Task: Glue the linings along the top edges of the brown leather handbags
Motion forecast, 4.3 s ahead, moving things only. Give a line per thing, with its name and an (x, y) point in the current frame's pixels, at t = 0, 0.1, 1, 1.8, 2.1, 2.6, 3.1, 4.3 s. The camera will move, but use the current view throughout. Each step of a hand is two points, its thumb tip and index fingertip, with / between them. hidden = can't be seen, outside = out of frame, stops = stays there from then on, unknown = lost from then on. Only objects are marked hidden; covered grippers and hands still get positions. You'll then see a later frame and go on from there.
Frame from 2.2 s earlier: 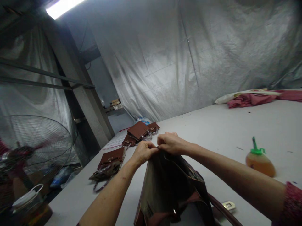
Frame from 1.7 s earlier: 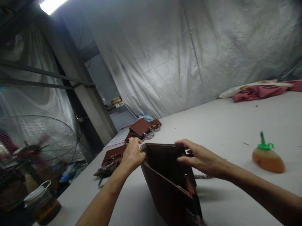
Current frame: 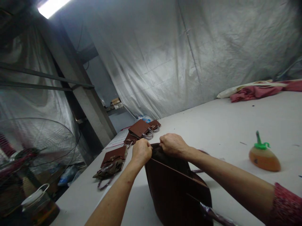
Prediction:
brown leather handbag: (176, 186) (174, 187) (166, 183) (164, 182) (175, 177) (177, 177) (175, 179) (171, 176)
left hand: (150, 148)/(151, 150) (149, 149)/(150, 148) (141, 157)/(146, 152) (143, 156)/(144, 152) (144, 161)/(147, 155) (145, 158)/(148, 154) (150, 151)/(148, 153) (148, 148)/(148, 151)
right hand: (161, 145)/(162, 146) (158, 147)/(158, 146) (155, 147)/(152, 147) (147, 149)/(143, 150) (159, 144)/(154, 145) (159, 146)/(151, 146) (154, 147)/(153, 148) (156, 146)/(156, 149)

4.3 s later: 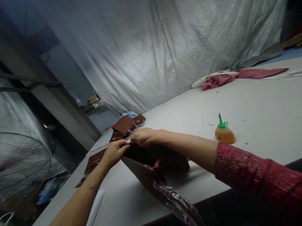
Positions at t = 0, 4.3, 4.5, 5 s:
brown leather handbag: (153, 168) (146, 163) (145, 168) (142, 177)
left hand: (129, 146)/(130, 149) (134, 160)/(130, 146) (134, 168)/(132, 155) (124, 166)/(125, 161)
right hand: (137, 142)/(137, 145) (173, 175)/(167, 176) (156, 164)/(153, 168) (140, 142)/(141, 146)

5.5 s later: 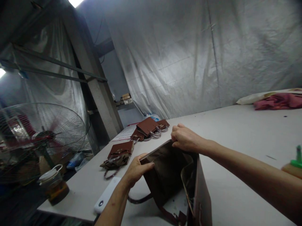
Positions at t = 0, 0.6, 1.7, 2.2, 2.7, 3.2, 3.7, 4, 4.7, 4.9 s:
brown leather handbag: (177, 182) (177, 184) (179, 180) (174, 180) (177, 182) (181, 183) (182, 183) stops
left hand: (156, 164)/(156, 160) (153, 160)/(153, 161) (156, 156)/(158, 157) (166, 147)/(167, 148) (155, 148)/(157, 150) (158, 150)/(166, 144) (161, 148)/(166, 144) (165, 148)/(166, 145) stops
right hand: (174, 145)/(175, 144) (175, 141)/(174, 143) (175, 141)/(175, 142) (171, 143)/(171, 146) (169, 143)/(171, 144) (174, 145)/(171, 145) stops

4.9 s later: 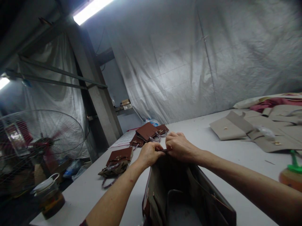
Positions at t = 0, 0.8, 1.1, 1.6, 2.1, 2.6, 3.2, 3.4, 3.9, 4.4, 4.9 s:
brown leather handbag: (183, 191) (188, 192) (190, 189) (192, 190) (193, 194) (194, 196) (194, 199) (198, 196) (195, 197) stops
left hand: (164, 155)/(165, 153) (165, 154)/(165, 152) (163, 153)/(163, 152) (162, 154)/(162, 152) (165, 156)/(165, 155) (166, 162)/(167, 158) (163, 160)/(166, 157) stops
right hand: (169, 150)/(169, 152) (175, 150)/(174, 152) (176, 154)/(179, 153) (178, 155)/(177, 151) (181, 160)/(183, 161) (180, 153)/(176, 153) (182, 161)/(177, 165) (184, 156)/(178, 159) (180, 156)/(173, 153) (176, 154)/(176, 156) (178, 157)/(178, 161)

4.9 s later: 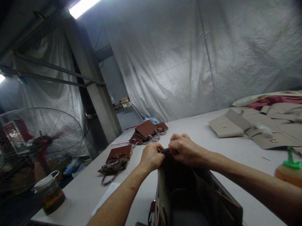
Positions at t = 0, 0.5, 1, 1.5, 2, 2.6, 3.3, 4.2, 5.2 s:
brown leather handbag: (191, 191) (190, 192) (186, 193) (185, 192) (170, 187) stops
left hand: (163, 156)/(165, 155) (166, 157)/(166, 155) (168, 160)/(173, 155) (172, 154)/(172, 155) (142, 158)/(141, 157) (163, 158)/(165, 152) (159, 149)/(157, 151) (161, 149)/(158, 151) (149, 159)/(149, 157)
right hand: (177, 154)/(177, 158) (179, 150)/(176, 153) (178, 149)/(176, 150) (175, 148)/(174, 149) (184, 149)/(183, 143) (183, 157)/(180, 150) (181, 152)/(180, 152) (167, 147)/(170, 150) (157, 152)/(156, 153)

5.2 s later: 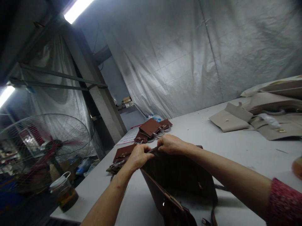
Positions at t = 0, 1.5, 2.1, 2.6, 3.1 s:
brown leather handbag: (178, 185) (189, 186) (186, 185) (184, 183) (179, 183)
left hand: (153, 157)/(153, 155) (155, 149)/(156, 151) (154, 150)/(155, 151) (160, 150)/(161, 150) (160, 153)/(160, 156)
right hand: (161, 150)/(160, 151) (159, 147)/(160, 151) (171, 146)/(174, 147) (170, 146)/(171, 149) (174, 150)/(181, 154)

